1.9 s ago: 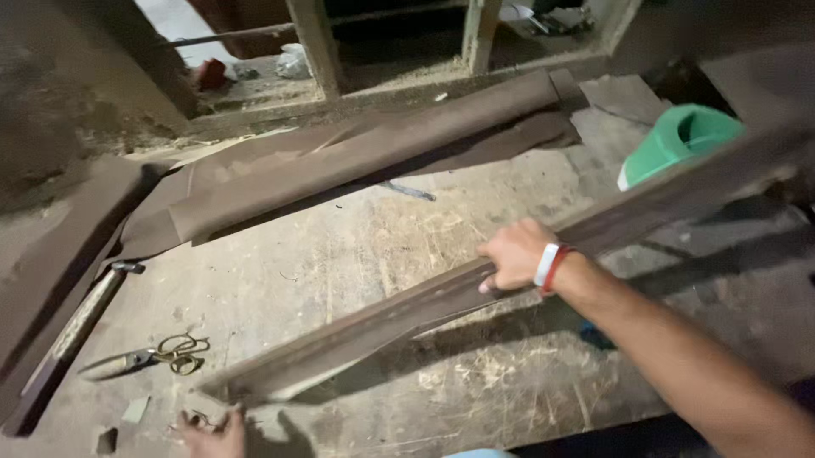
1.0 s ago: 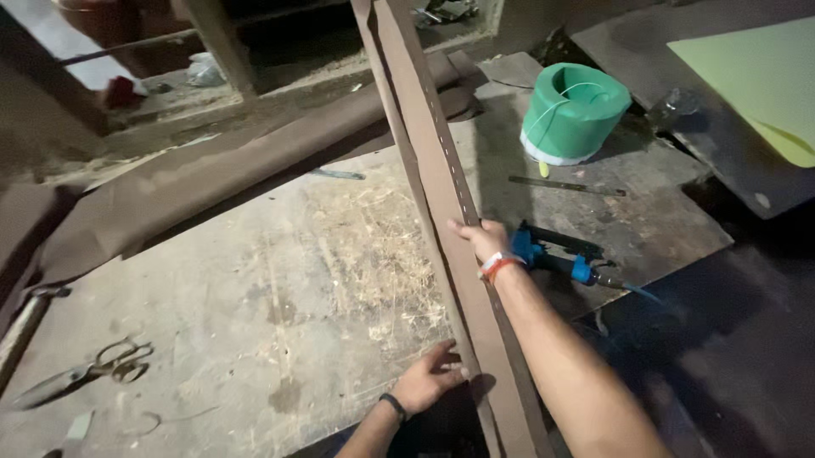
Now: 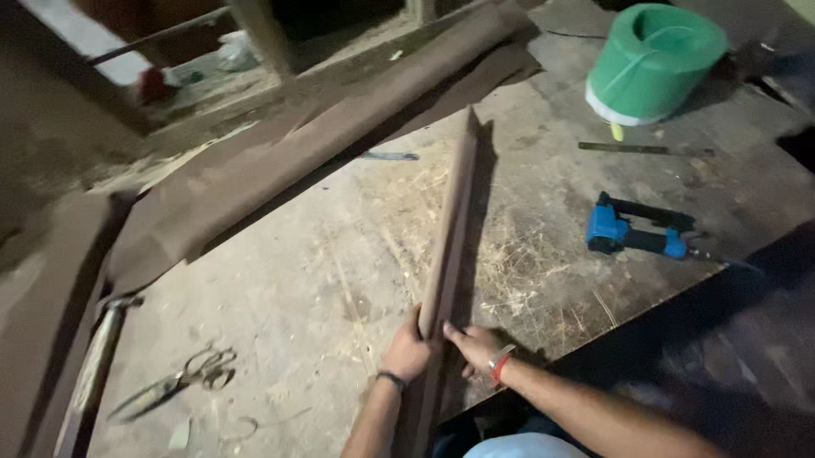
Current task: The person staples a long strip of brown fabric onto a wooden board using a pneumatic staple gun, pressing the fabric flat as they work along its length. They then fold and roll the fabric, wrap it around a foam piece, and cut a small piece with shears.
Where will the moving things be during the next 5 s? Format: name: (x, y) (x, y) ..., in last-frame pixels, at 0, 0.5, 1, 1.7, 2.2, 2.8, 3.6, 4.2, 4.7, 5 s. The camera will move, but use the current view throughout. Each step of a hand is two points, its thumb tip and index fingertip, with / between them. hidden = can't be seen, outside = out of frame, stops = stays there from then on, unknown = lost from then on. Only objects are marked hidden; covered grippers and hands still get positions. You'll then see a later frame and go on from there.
long wooden board wrapped in brown fabric: (439, 293) (468, 261) (483, 232) (474, 200) (463, 206) (466, 226) (467, 210) (465, 219) (449, 231) (443, 228)
blue pneumatic staple gun: (634, 230) (634, 230) (634, 230) (634, 230) (634, 230) (628, 233) (521, 148) (508, 166) (538, 191) (533, 207)
left hand: (438, 343)/(421, 303) (479, 280)/(455, 237) (489, 260)/(469, 223) (486, 132)/(475, 122) (489, 149)/(472, 130) (488, 157)/(483, 123) (480, 155)/(473, 117) (483, 158)/(471, 123) (461, 182)/(444, 152) (522, 194)/(500, 154)
right hand: (450, 325)/(455, 335) (472, 251)/(479, 258) (523, 130)/(509, 143) (497, 131)/(489, 136) (494, 121)/(486, 128) (598, 228)/(623, 176) (533, 119)/(538, 115) (519, 144)/(527, 141) (538, 150)/(530, 152) (540, 179)/(531, 185)

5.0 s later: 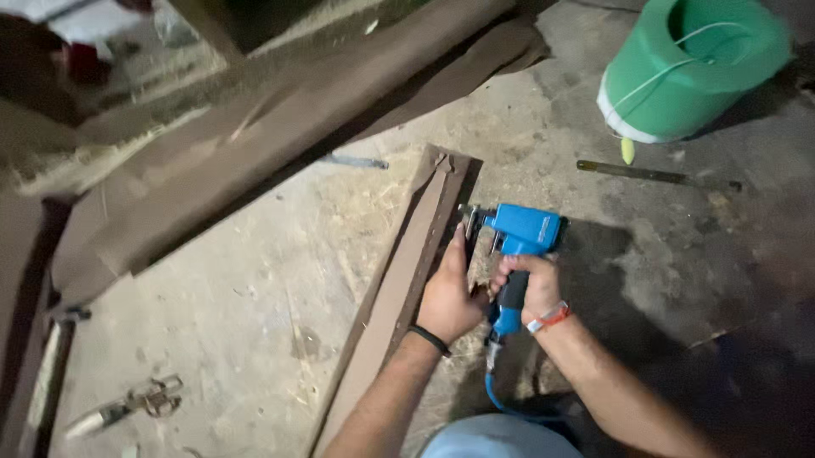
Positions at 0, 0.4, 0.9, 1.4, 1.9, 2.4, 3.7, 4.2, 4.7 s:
blue pneumatic staple gun: (514, 257) (583, 286) (601, 206) (588, 217) (581, 216) (581, 221) (589, 215) stops
strip of metal staples: hidden hidden hidden hidden hidden (748, 99) (769, 184) (687, 195) (675, 194)
thin white cord: (694, 61) (694, 61) (694, 61) (694, 61) (694, 61) (771, 66) (688, 94) stops
left hand: (482, 289)/(458, 232) (534, 350)/(521, 305) (638, 261)/(614, 234) (622, 265)/(600, 226) (616, 276)/(601, 241) (615, 281)/(603, 243) (628, 280)/(614, 242) (619, 280)/(612, 245) (618, 279)/(607, 245)
right hand: (512, 259)/(502, 260) (613, 292)/(602, 289) (761, 194)/(743, 191) (734, 15)/(721, 9) (691, 17)/(690, 6) (790, 94)/(789, 92) (789, 170)/(812, 164) (681, 189)/(692, 176) (667, 194)/(682, 166)

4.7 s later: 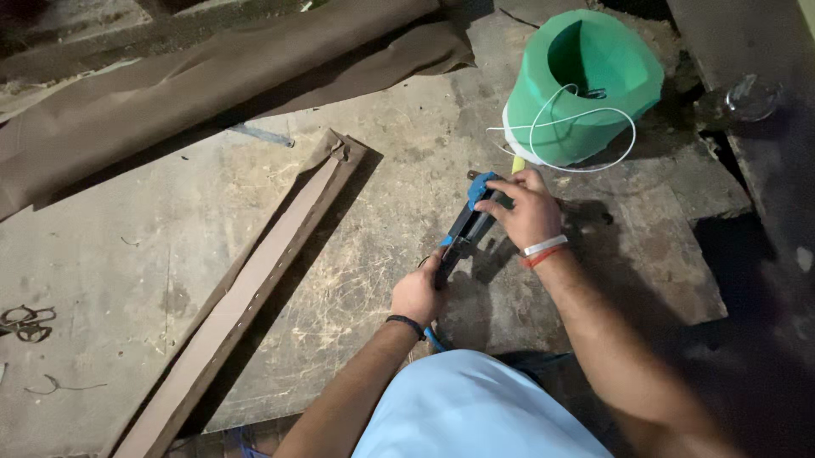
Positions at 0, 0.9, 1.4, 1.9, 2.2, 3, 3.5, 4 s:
long wooden board wrapped in brown fabric: (233, 303) (233, 303) (233, 303) (233, 303) (233, 303) (167, 295) (223, 269) (243, 228)
blue pneumatic staple gun: (466, 225) (465, 225) (461, 222) (444, 206) (402, 228) (379, 251) (428, 268) (428, 268)
strip of metal staples: (484, 210) (473, 224) hidden hidden hidden hidden hidden hidden
left hand: (442, 284)/(440, 250) (440, 286)/(440, 247) (437, 282)/(436, 242) (393, 271)/(398, 253) (280, 269)/(304, 267) (180, 285)/(154, 256) (218, 301)/(222, 256) (252, 219)/(262, 195)
right hand: (478, 208)/(492, 185) (487, 227)/(484, 212) (480, 247)/(477, 200) (449, 183)/(434, 189) (369, 220)/(374, 229) (304, 286)/(325, 258) (302, 207)/(314, 212) (317, 141)/(312, 149)

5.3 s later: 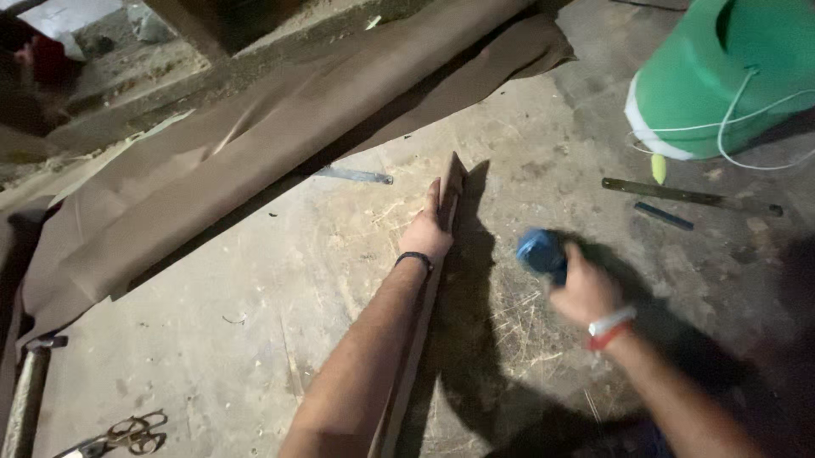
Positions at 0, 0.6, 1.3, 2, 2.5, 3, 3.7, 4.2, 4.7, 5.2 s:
long wooden board wrapped in brown fabric: (422, 305) (421, 304) (423, 311) (439, 327) (428, 306) (415, 306) (418, 311) (417, 319) (430, 328) (424, 318)
blue pneumatic staple gun: (545, 257) (494, 188) (548, 239) (541, 251) (541, 251) (543, 239) (489, 227) (478, 256) (535, 279) (535, 279)
left hand: (442, 233)/(432, 177) (444, 227)/(431, 175) (453, 231)/(434, 187) (424, 339)/(417, 301) (453, 253)/(439, 216) (433, 269)/(422, 217) (428, 279)/(423, 219) (437, 281)/(418, 222) (456, 307)/(430, 260) (411, 351)/(396, 312)
right hand: (551, 283)/(565, 247) (485, 203)/(499, 189) (510, 253)/(525, 223) (473, 241)/(457, 247) (460, 226)/(448, 231) (527, 270)/(557, 216) (497, 252)/(506, 242) (481, 284)/(497, 270) (457, 302)/(454, 304) (444, 269)/(433, 270)

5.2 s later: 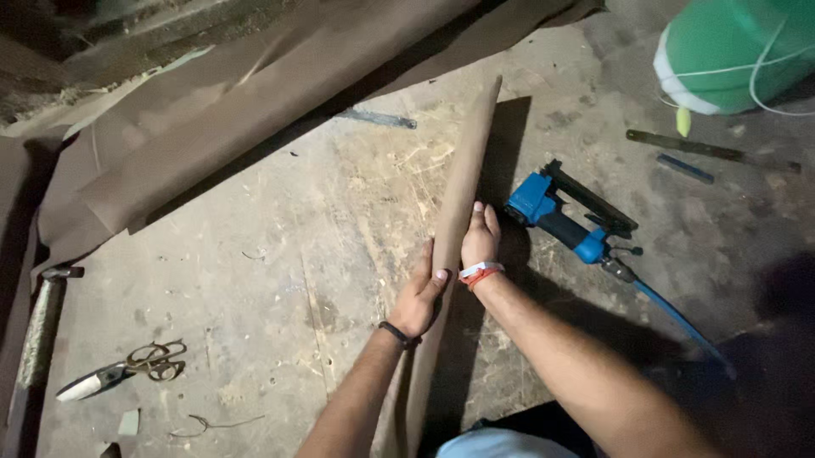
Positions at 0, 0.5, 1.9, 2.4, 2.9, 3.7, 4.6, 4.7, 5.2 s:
long wooden board wrapped in brown fabric: (446, 261) (437, 248) (434, 259) (441, 240) (425, 251) (410, 260) (422, 219) (423, 214) (419, 224)
blue pneumatic staple gun: (564, 216) (564, 216) (495, 221) (555, 224) (561, 229) stops
left hand: (446, 269)/(429, 238) (452, 219)/(435, 181) (442, 247)/(435, 187) (455, 223)/(439, 166) (415, 288)/(406, 256) (409, 295)/(395, 256) (424, 215)/(410, 183) (436, 202)/(420, 167) (423, 228)/(408, 173)
right hand: (479, 195)/(466, 199) (456, 180)/(446, 188) (491, 245)/(513, 244) (525, 243)/(541, 208) (443, 235)/(439, 244) (414, 268)/(421, 280) (445, 156)/(432, 160) (442, 155)/(429, 164) (446, 198)/(456, 194)

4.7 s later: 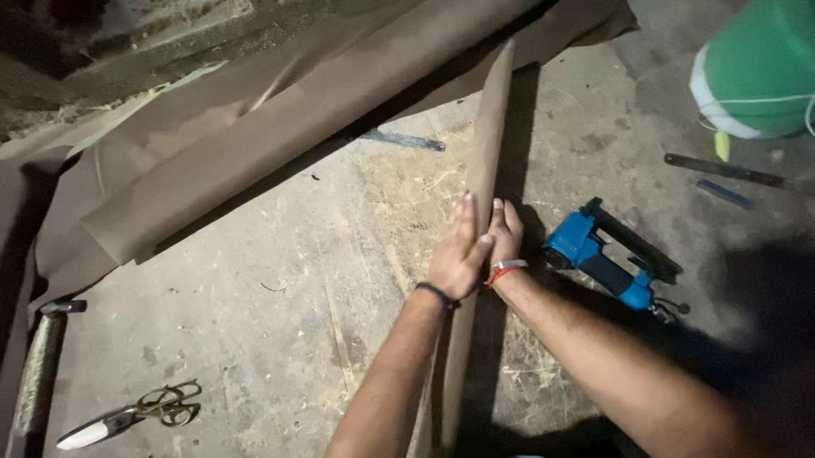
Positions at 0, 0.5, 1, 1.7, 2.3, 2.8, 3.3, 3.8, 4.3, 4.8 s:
long wooden board wrapped in brown fabric: (474, 248) (466, 257) (462, 266) (457, 268) (475, 251) (486, 284) (472, 264) (465, 248) (469, 257) (470, 263)
blue pneumatic staple gun: (604, 256) (604, 256) (563, 226) (510, 235) (572, 243) (599, 248) (599, 248) (599, 248) (604, 245) (541, 244)
left hand: (489, 236)/(467, 197) (469, 261)/(454, 203) (462, 260)/(450, 203) (458, 268)/(448, 204) (475, 255)/(459, 198) (470, 345)/(452, 307) (463, 307)/(448, 265) (468, 268)/(447, 230) (469, 285)/(456, 228) (463, 285)/(457, 229)
right hand: (497, 186)/(479, 194) (500, 232)/(509, 226) (564, 258)/(569, 237) (516, 265)/(531, 252) (568, 270)/(586, 223) (514, 252)/(493, 254) (496, 245)/(479, 254) (474, 235)/(464, 250) (573, 277)/(609, 237) (539, 271)/(548, 259)

